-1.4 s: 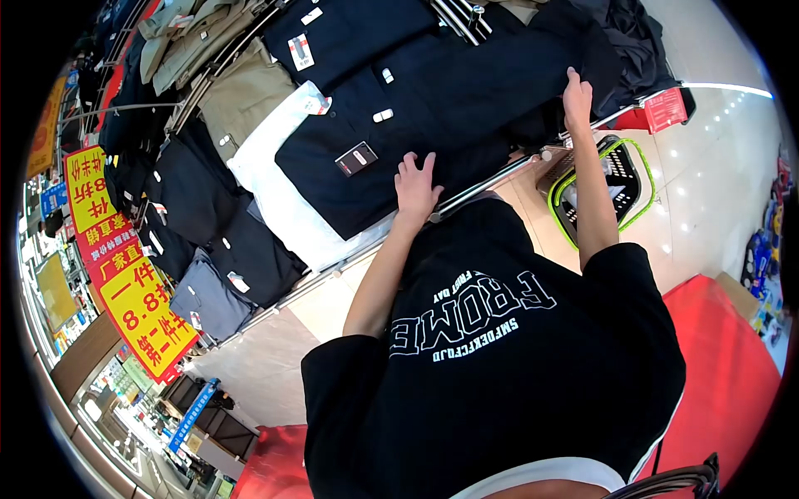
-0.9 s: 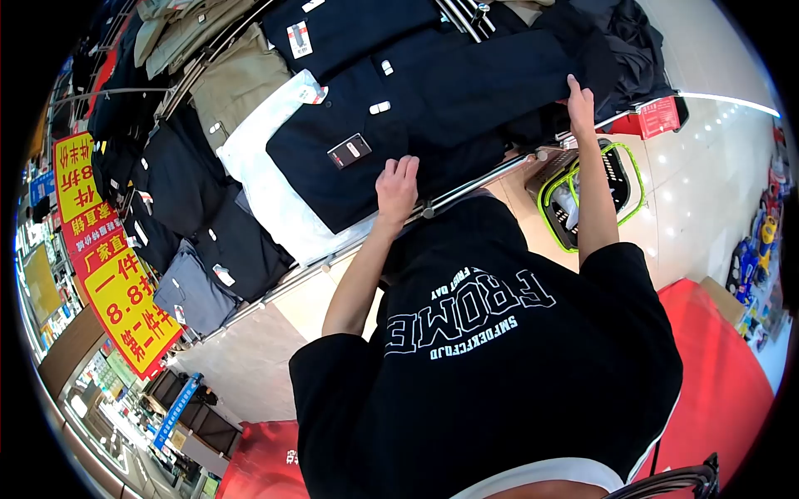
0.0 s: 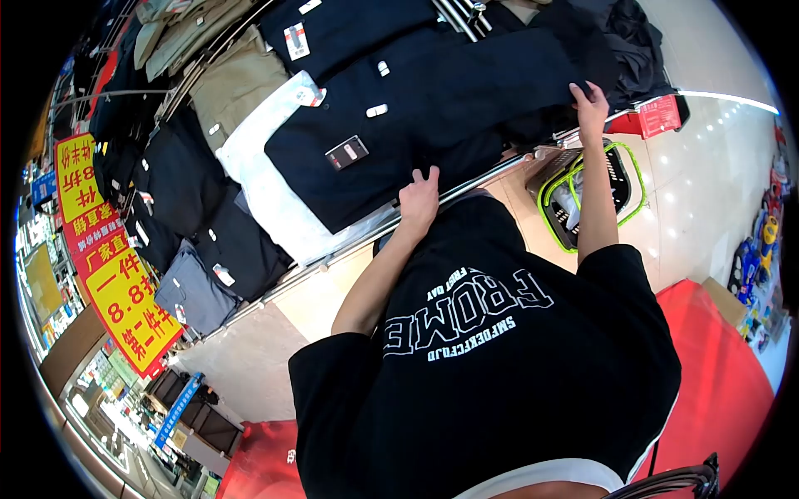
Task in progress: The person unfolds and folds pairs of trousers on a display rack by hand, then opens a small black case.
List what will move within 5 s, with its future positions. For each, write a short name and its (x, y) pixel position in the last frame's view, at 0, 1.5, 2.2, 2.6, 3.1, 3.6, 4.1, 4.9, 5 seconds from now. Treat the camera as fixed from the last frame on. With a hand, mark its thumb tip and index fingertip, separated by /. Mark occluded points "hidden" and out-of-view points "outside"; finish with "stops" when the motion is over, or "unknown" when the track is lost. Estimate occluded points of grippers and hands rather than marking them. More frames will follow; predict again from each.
dark navy trousers with tags: (412, 122) (423, 119) (426, 116) (426, 114) (425, 113) (424, 115) (419, 120) (395, 141) (355, 161)
left hand: (435, 189)/(431, 165) (438, 188)/(432, 172) (435, 184)/(431, 159) (434, 185)/(428, 160) (434, 184)/(425, 171) (433, 184)/(428, 163) (440, 184)/(438, 159) (216, 202)/(213, 204) (149, 262)/(153, 262)
right hand: (572, 84)/(579, 81) (582, 90)/(585, 86) (579, 91)/(581, 87) (576, 90)/(577, 87) (573, 87)/(578, 82) (568, 90)/(572, 87) (568, 87)/(568, 92) (625, 52)/(620, 41) (659, 42)/(657, 25)

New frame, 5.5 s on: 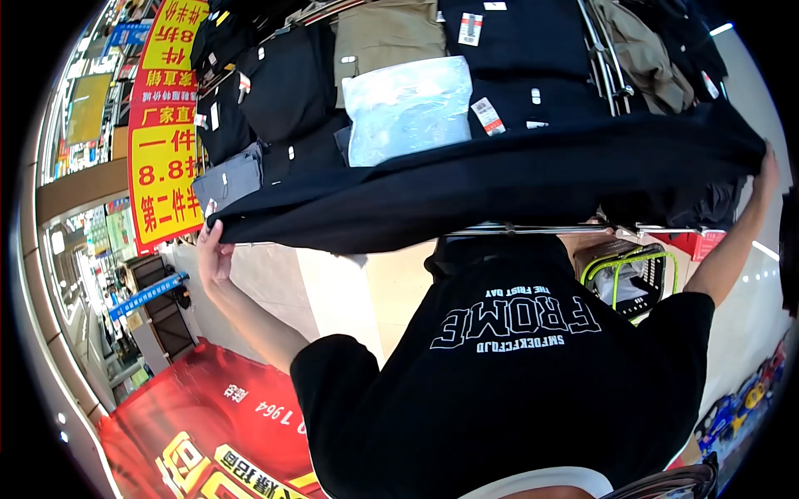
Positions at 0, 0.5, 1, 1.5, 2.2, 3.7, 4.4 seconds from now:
dark navy trousers with tags: (462, 187) (396, 105) (406, 115) (397, 63) (452, 155) (521, 147) (527, 150)
left hand: (218, 216)/(219, 216) (166, 195)/(169, 204) (180, 187)/(183, 190) (172, 220)/(176, 220) (307, 211)/(308, 218) (329, 200)/(311, 203) (438, 160)/(415, 143)

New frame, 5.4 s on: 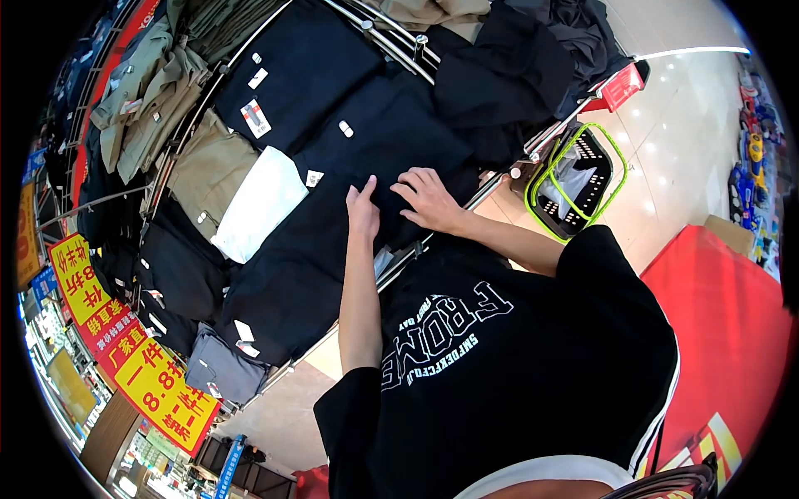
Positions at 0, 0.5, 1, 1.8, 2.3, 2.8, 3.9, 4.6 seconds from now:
dark navy trousers with tags: (331, 243) (323, 247) (332, 241) (377, 234) (343, 283) (362, 281) (364, 185) (381, 186)
left hand: (368, 175)/(371, 169) (359, 159)/(368, 161) (363, 147)/(370, 169) (267, 175)/(285, 144) (201, 212)/(222, 185) (264, 212)/(294, 204) (299, 208)/(319, 207) (347, 248)/(319, 246)
right hand: (408, 211)/(396, 186) (403, 207)/(402, 167) (443, 152)/(437, 140) (416, 233)/(439, 179) (400, 251)/(410, 231) (386, 298)/(345, 207) (544, 28)/(528, 26) (545, 49)/(530, 50)

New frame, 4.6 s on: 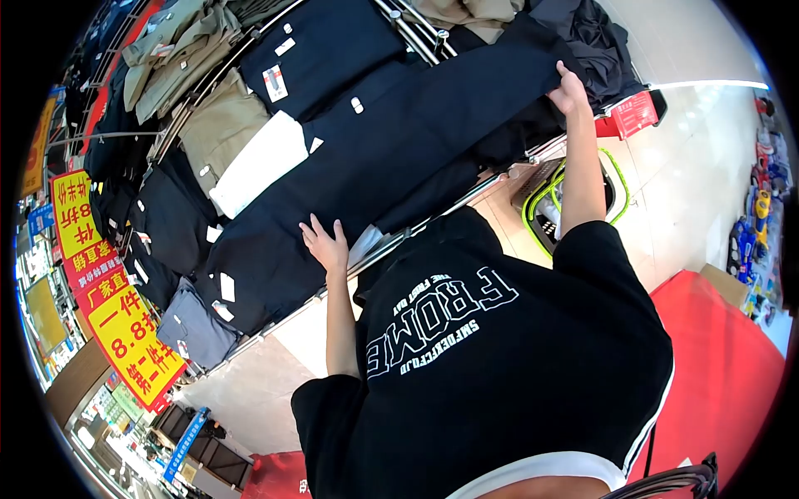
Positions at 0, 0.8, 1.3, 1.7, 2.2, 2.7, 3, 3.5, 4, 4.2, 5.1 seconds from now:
dark navy trousers with tags: (381, 162) (335, 190) (313, 214) (312, 212) (286, 205) (327, 177) (294, 193) (291, 198) (295, 195) (292, 197) (340, 143)
left hand: (338, 221)/(311, 214) (296, 241)/(298, 238) (261, 295)/(253, 304) (217, 262)/(211, 268) (194, 271)/(192, 272) (248, 228)/(225, 237) (264, 245)/(245, 252) (255, 294)/(267, 302) (256, 290)/(267, 299) (250, 291)/(258, 299) (334, 200)/(325, 183)
right hand: (558, 58)/(544, 58) (479, 96)/(488, 78) (493, 90)/(506, 85) (477, 79)/(497, 80) (459, 61)/(482, 53) (455, 62)/(477, 59) stops

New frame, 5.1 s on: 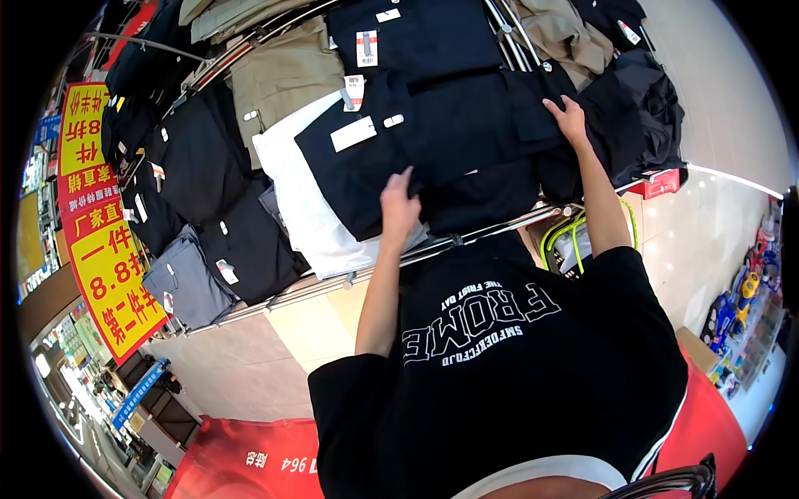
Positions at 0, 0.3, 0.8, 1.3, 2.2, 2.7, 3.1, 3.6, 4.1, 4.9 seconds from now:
dark navy trousers with tags: (424, 135) (364, 163) (361, 183) (406, 153) (454, 141) (453, 141) (458, 141) (464, 141) (456, 142) (400, 159)
left hand: (407, 190)/(402, 171) (236, 246)/(236, 246) (266, 265)/(272, 260) (377, 191)/(363, 177) (455, 172)/(444, 165) (447, 170)/(442, 169) (447, 170)/(443, 169) (466, 159)/(439, 159) (464, 182)/(448, 169) (433, 187)/(422, 198)
right hand: (545, 100)/(562, 95) (546, 100)/(562, 95) (543, 102)/(555, 103) (545, 104)/(557, 101) (550, 118)/(567, 107) (553, 131)/(556, 125) (614, 119)/(612, 118) (548, 123)/(558, 116) (542, 117)/(553, 116) (433, 172)/(435, 163)

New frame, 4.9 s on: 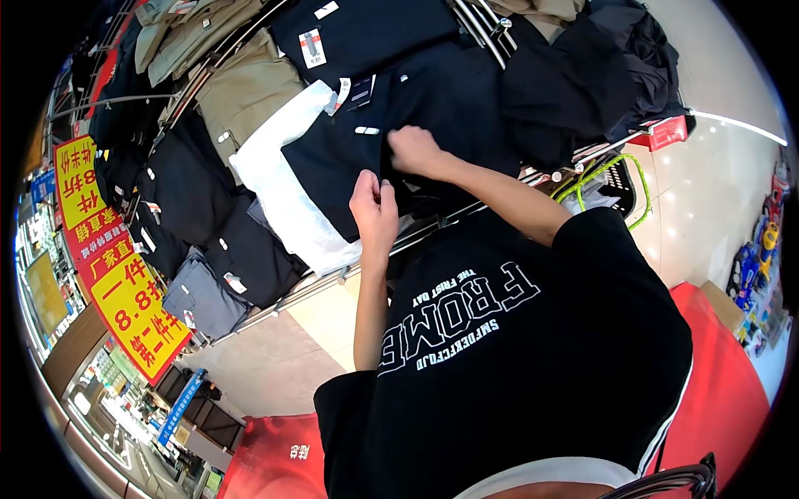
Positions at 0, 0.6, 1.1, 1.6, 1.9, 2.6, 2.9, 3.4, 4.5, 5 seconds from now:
dark navy trousers with tags: (356, 156) (342, 155) (348, 159) (354, 154) (359, 161) (361, 174) (363, 175) (313, 185) (306, 177) (312, 175)
left hand: (386, 180)/(376, 194) (398, 175)/(391, 183) (410, 182)/(405, 181) (364, 178)/(345, 177) (318, 184)/(304, 201) (343, 225)/(336, 221) (329, 206)/(314, 203) (265, 228)/(267, 221) (264, 189)/(254, 201) (275, 191)/(264, 201)
right hand: (398, 159)/(399, 150) (343, 150)/(342, 138) (350, 158)/(347, 150) (376, 153)/(366, 144) (405, 138)/(405, 136) (431, 159)/(444, 162) (412, 164)/(431, 146) (349, 131)/(354, 104) (320, 142)/(327, 133) (350, 117)/(357, 104)

